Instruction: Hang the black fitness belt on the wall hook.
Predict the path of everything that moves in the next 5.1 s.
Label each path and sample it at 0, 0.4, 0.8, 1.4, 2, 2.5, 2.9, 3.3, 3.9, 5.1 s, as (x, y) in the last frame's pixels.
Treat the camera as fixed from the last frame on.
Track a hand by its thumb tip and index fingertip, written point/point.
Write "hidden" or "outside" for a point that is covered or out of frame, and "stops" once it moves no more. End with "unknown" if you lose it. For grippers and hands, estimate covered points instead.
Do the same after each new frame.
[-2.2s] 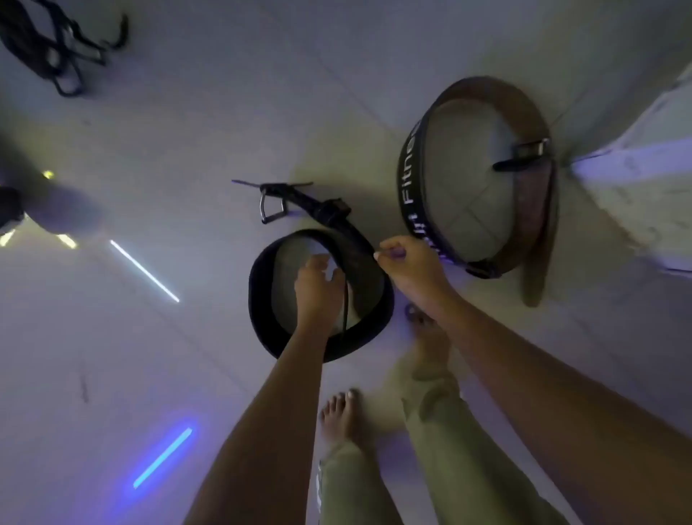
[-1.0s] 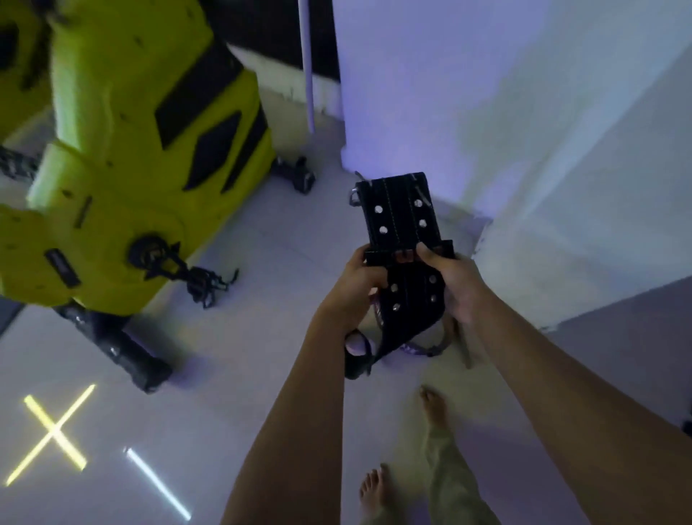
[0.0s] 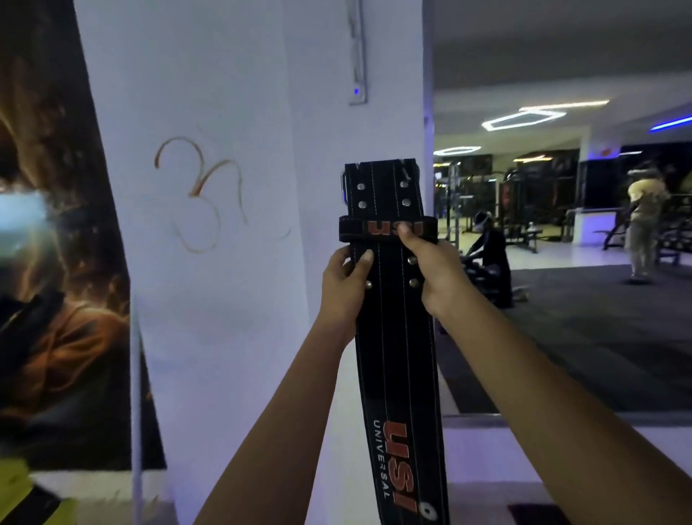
black USI fitness belt: (397, 363) (399, 322) (395, 314) (392, 333) (392, 332) (400, 334) (403, 318) (399, 309) (400, 320) (362, 327)
left hand: (369, 253)/(370, 246) (385, 242)/(390, 239) (392, 242)/(398, 239) (396, 358)/(403, 357) (381, 305)/(394, 318) (381, 176)/(384, 176) (385, 152)/(386, 152) (373, 142)/(373, 143) (377, 167)/(376, 164) (339, 171)/(333, 137)
right hand: (398, 224)/(395, 233) (414, 189)/(415, 189) (410, 157)/(408, 157) (409, 179)/(409, 179) (415, 178)/(416, 176) (400, 292)/(408, 271) (408, 328)/(411, 309) (407, 316)/(412, 305) (403, 151)/(404, 149) (395, 121)/(380, 125)

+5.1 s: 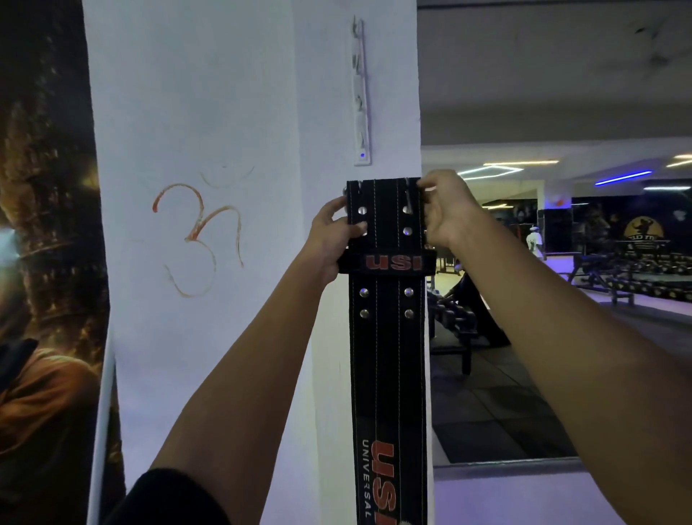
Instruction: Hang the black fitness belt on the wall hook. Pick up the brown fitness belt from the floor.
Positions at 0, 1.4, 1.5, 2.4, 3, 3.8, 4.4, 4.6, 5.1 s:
black USI fitness belt: (389, 379) (370, 260) (370, 261) (369, 283) (365, 327) stops
left hand: (364, 229)/(356, 198) (339, 160)/(344, 161) (338, 162)/(345, 162) (353, 191)/(344, 195) (359, 295)/(348, 292) outside outside outside outside
right hand: (415, 188)/(402, 191) (384, 156)/(378, 159) (384, 157)/(378, 157) (378, 192)/(379, 192) (389, 290)/(393, 282) outside outside outside outside

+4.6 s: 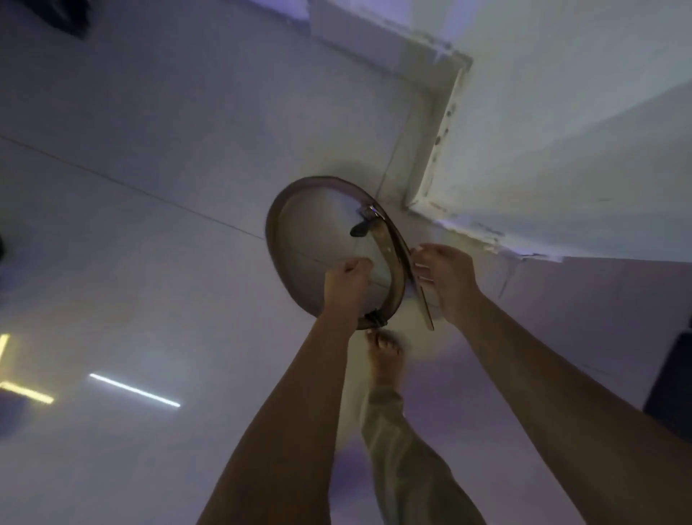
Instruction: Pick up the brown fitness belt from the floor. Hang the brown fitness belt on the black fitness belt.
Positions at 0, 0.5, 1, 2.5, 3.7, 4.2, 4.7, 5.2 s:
brown and black Rishi Fitness belt: (341, 251) (332, 248) (312, 263) hidden hidden hidden hidden hidden
left hand: (371, 263)/(374, 268) (399, 236)/(386, 238) (371, 241)/(375, 256) unknown
right hand: (414, 254)/(411, 252) (415, 239)/(412, 237) (393, 242)/(387, 251) unknown

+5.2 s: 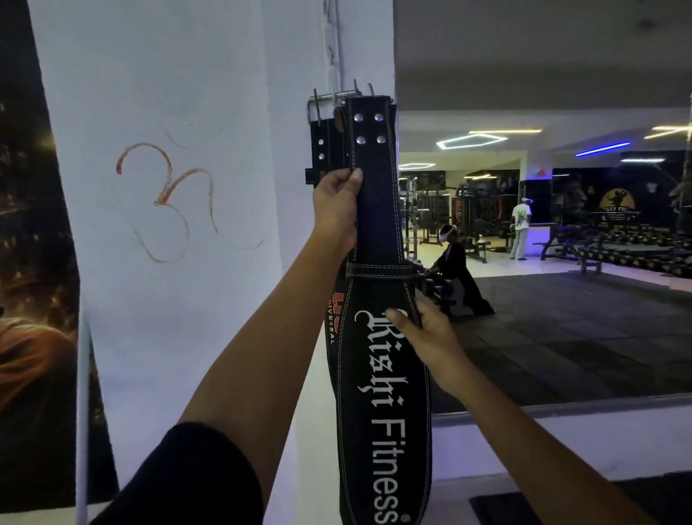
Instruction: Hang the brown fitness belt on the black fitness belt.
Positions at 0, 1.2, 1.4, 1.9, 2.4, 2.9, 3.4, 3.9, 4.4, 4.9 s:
brown and black Rishi Fitness belt: (381, 325) (382, 327) (380, 328) (381, 337) (391, 310) (359, 258) (353, 198) (351, 198) (345, 205) (343, 227)
left hand: (361, 176)/(361, 177) (367, 197)/(368, 197) (372, 202)/(371, 201) (372, 172)/(360, 169) (378, 173)/(359, 149) (334, 111)/(339, 119) (319, 61)/(317, 75) (318, 69)/(306, 79) (335, 91)/(332, 86) (342, 159)/(333, 146)
right hand: (384, 309)/(380, 298) (381, 211)/(377, 214) (379, 175)/(379, 181) (381, 163)/(405, 141) (392, 145)/(388, 150) (358, 111)/(358, 114) (344, 58)/(345, 60) (344, 70)/(340, 74) (339, 91)/(350, 78) (343, 155)/(350, 144)

